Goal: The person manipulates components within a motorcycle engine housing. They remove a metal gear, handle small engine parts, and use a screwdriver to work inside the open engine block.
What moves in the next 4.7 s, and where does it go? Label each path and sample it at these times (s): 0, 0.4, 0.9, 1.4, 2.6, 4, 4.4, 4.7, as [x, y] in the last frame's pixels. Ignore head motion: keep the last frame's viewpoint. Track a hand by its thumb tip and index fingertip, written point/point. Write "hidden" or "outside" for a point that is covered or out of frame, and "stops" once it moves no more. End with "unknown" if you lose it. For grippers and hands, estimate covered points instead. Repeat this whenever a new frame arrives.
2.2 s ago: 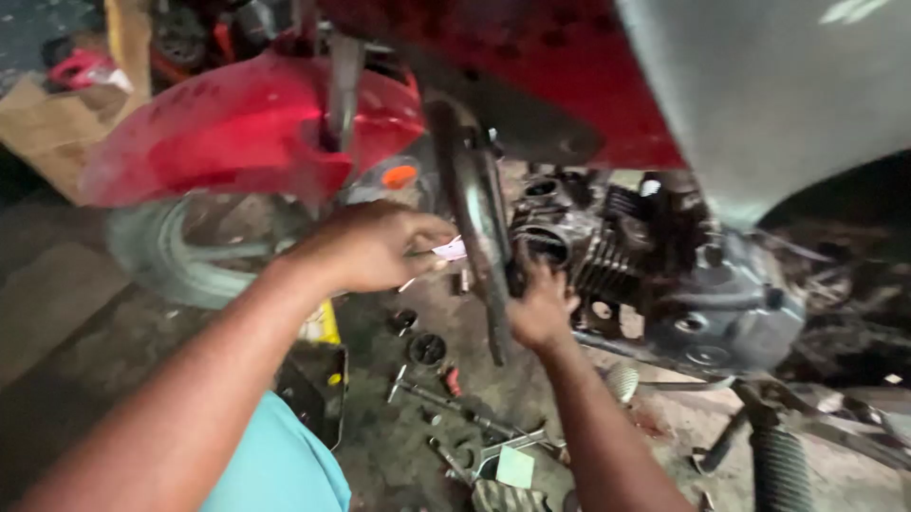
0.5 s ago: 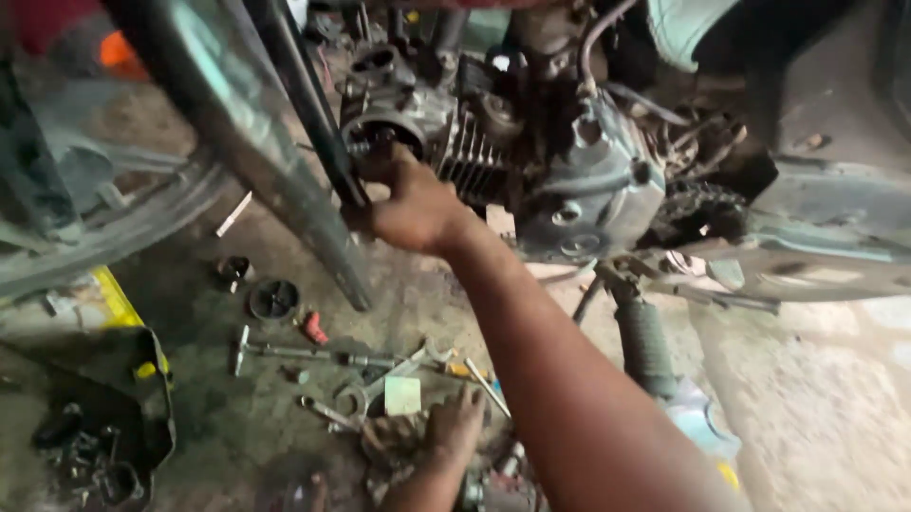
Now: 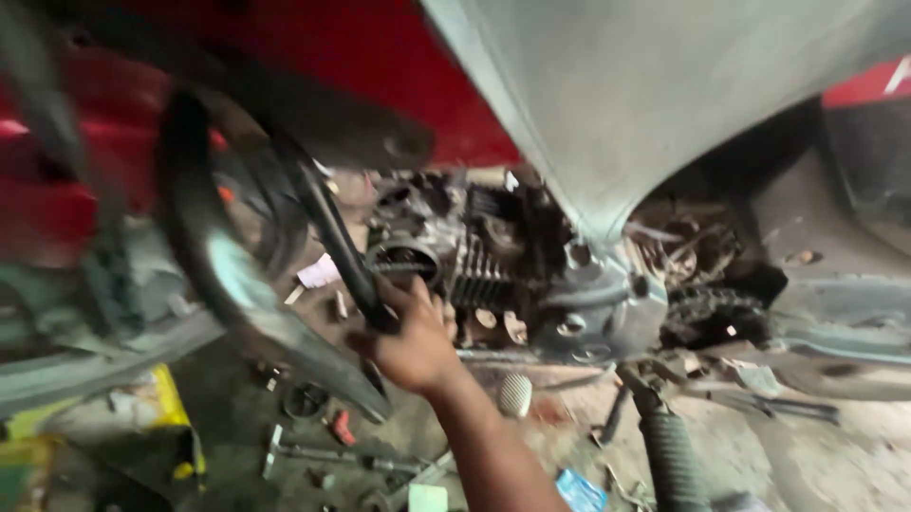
round toothed metal gear: hidden hidden hidden hidden [359, 327] hidden [401, 328] [373, 329]
left hand: [446, 469]/[441, 460] [306, 430]/[311, 443] [285, 262]/[273, 260] [330, 294]/[327, 288] [405, 265]/[391, 245] [357, 260]/[321, 297] [330, 288]/[324, 255] [351, 270]/[345, 268]
right hand: [354, 347]/[376, 283] [363, 385]/[410, 304] [289, 331]/[345, 245] [318, 316]/[371, 251] [320, 317]/[349, 256] [367, 333]/[359, 312] [439, 318]/[430, 301] [409, 309]/[409, 294]

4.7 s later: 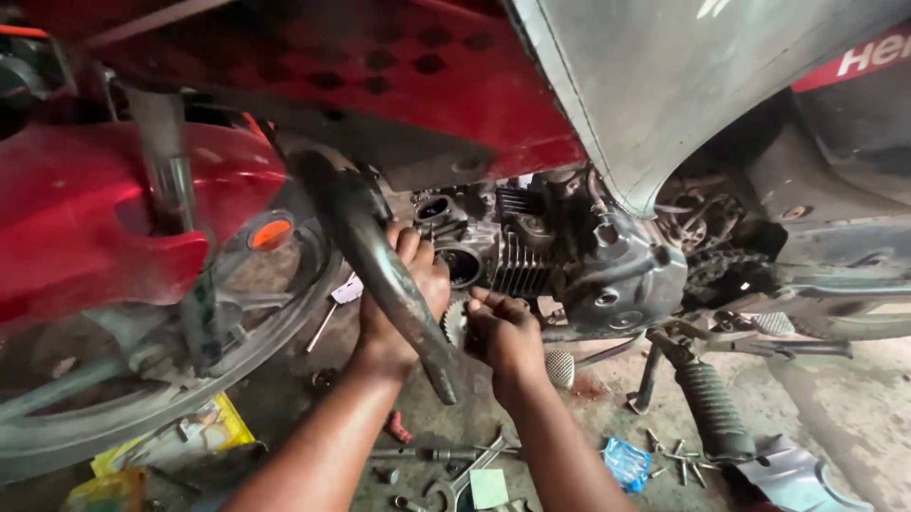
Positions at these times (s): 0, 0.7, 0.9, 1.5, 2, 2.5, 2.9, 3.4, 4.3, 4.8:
round toothed metal gear: [458, 323] [499, 299] [509, 307] [496, 307] [463, 294] [456, 291] [463, 265] [459, 259] [468, 259] [468, 259]
left hand: [436, 277]/[429, 277] [439, 246]/[433, 252] [440, 249]/[435, 256] [442, 251]/[438, 256] [437, 247]/[426, 223] [439, 260]/[442, 244] [440, 249]/[437, 246] [433, 250]/[428, 248] [444, 251]/[435, 252] [439, 255]/[431, 255]
right hand: [478, 307]/[475, 295] [521, 278]/[480, 276] [531, 281]/[482, 282] [504, 294]/[478, 285] [478, 300]/[472, 271] [466, 309]/[452, 271] [482, 287]/[494, 279] [485, 285]/[481, 250] [500, 287]/[501, 269] [488, 271]/[492, 246]

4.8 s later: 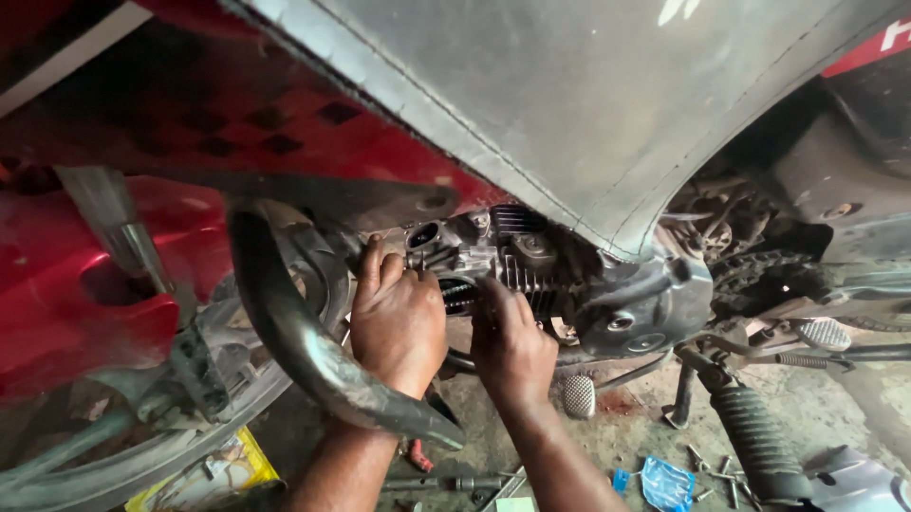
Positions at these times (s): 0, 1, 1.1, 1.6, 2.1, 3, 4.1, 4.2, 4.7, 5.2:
left hand: [423, 295]/[415, 294] [423, 297]/[414, 291] [421, 298]/[414, 293] [433, 301]/[419, 309] [428, 294]/[429, 295] [446, 303]/[441, 296] [459, 288]/[450, 291] [456, 286]/[448, 290] [438, 305]/[440, 292] [453, 301]/[452, 284]
right hand: [479, 310]/[481, 282] [494, 303]/[470, 276] [492, 302]/[468, 277] [483, 307]/[464, 281] [483, 304]/[468, 281] [465, 331]/[468, 288] [454, 349]/[470, 289] [454, 349]/[470, 289] [454, 318]/[465, 293] [463, 303]/[471, 298]

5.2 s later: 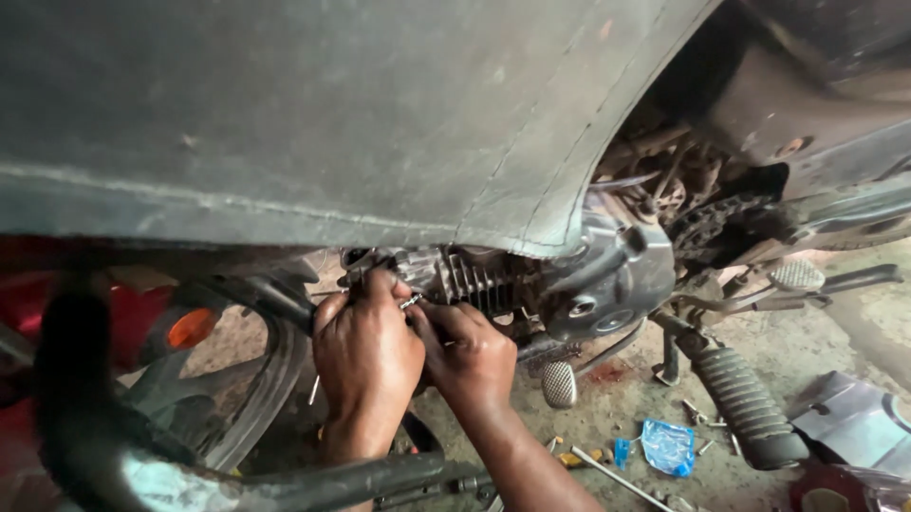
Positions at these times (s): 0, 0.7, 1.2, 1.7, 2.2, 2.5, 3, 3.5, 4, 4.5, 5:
left hand: [403, 310]/[399, 292] [406, 293]/[404, 289] [400, 299]/[404, 303] [384, 314]/[405, 289] [390, 300]/[396, 293] [393, 292]/[384, 303] [387, 291]/[385, 300] [375, 301]/[381, 279] [375, 290]/[377, 272] [378, 292]/[375, 273] [392, 300]/[383, 307]
right hand: [414, 311]/[424, 304] [427, 347]/[423, 292] [420, 346]/[420, 295] [428, 307]/[435, 296] [421, 303]/[432, 303] [426, 333]/[419, 291] [411, 304]/[430, 311] [416, 305]/[430, 306] [406, 300]/[417, 294] [412, 305]/[421, 298] [415, 309]/[415, 287]

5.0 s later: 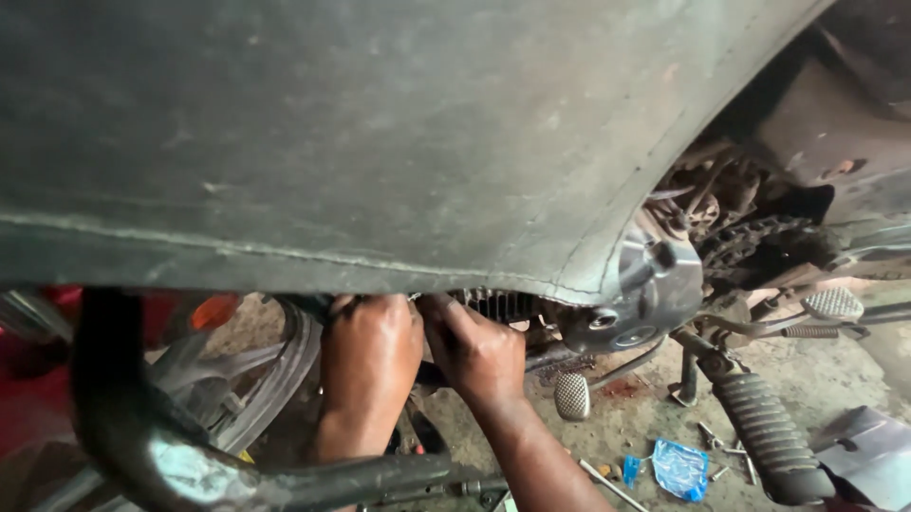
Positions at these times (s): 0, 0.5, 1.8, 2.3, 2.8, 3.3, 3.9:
left hand: [409, 306]/[400, 313] [421, 302]/[413, 298] [406, 299]/[394, 288] [391, 301]/[388, 292] [402, 285]/[388, 279] [403, 292]/[391, 287] [386, 284]/[376, 283]
right hand: [431, 317]/[433, 296] [447, 333]/[449, 297] [437, 352]/[431, 296] [434, 352]/[426, 300] [429, 346]/[427, 292] [438, 353]/[430, 299] [540, 468]/[529, 450]

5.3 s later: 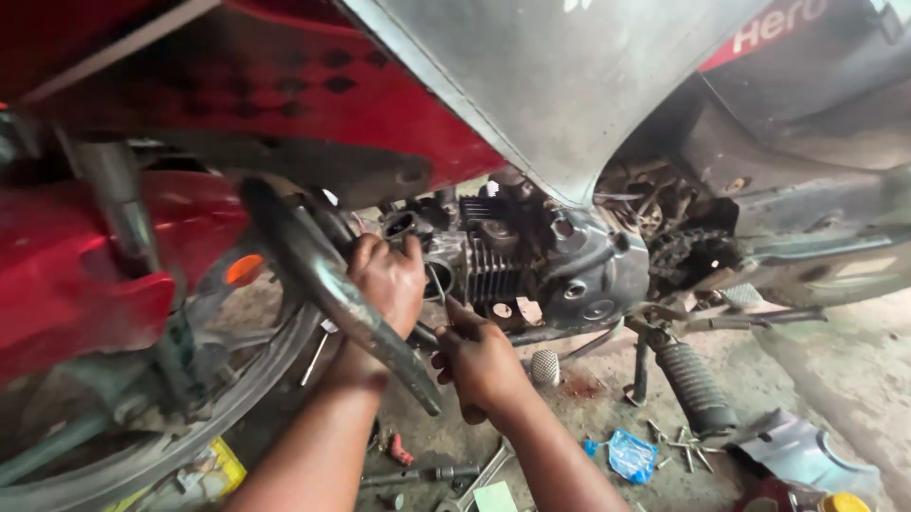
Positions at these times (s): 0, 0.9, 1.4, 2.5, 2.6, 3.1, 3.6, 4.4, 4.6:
right hand: [439, 329]/[445, 299] [436, 326]/[428, 306] [440, 324]/[444, 295] [436, 333]/[437, 331] [435, 330]/[441, 311] [446, 334]/[447, 309] [443, 333]/[443, 304] [439, 326]/[431, 334] [444, 329]/[440, 309]

